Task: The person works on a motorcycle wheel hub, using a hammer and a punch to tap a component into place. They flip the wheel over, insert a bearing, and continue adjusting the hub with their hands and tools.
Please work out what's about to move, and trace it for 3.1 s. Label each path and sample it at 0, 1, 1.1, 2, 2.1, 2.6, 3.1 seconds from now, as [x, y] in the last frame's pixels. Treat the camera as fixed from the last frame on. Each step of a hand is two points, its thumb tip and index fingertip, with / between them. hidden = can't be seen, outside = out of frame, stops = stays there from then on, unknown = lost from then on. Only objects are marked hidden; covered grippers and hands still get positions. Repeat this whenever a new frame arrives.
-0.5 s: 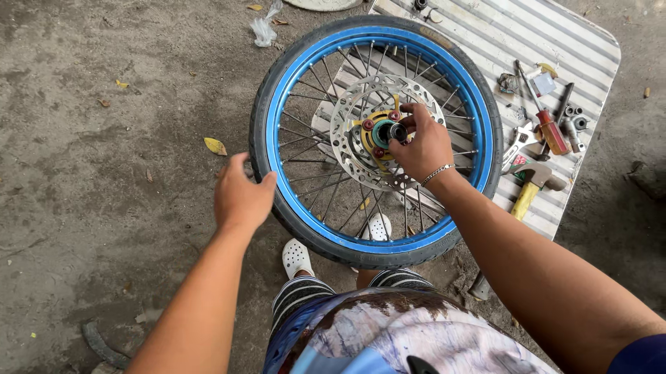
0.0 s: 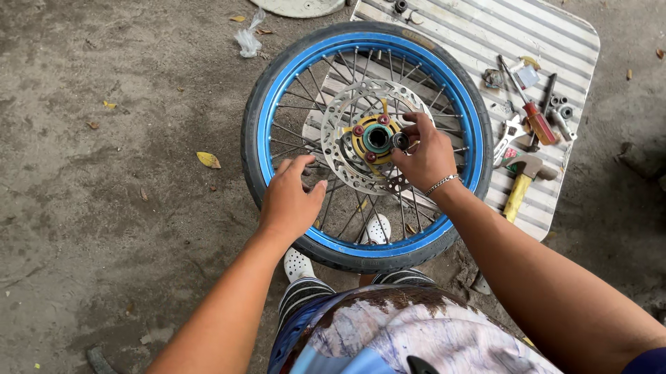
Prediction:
small round metal bearing: [401, 140] [379, 134] [380, 134] [397, 128] [414, 125] [510, 159] [516, 174]
left hand: [323, 184]/[310, 158] [317, 191]/[306, 163] [317, 192]/[305, 164] [342, 179]/[331, 151] [360, 159]/[352, 132] [491, 102]/[495, 85] [468, 78]/[460, 66]
right hand: [394, 150]/[405, 117] [379, 147]/[386, 105] [379, 147]/[386, 104] [393, 138]/[407, 102] [407, 137]/[427, 102] [500, 167]/[533, 139] [509, 184]/[537, 158]

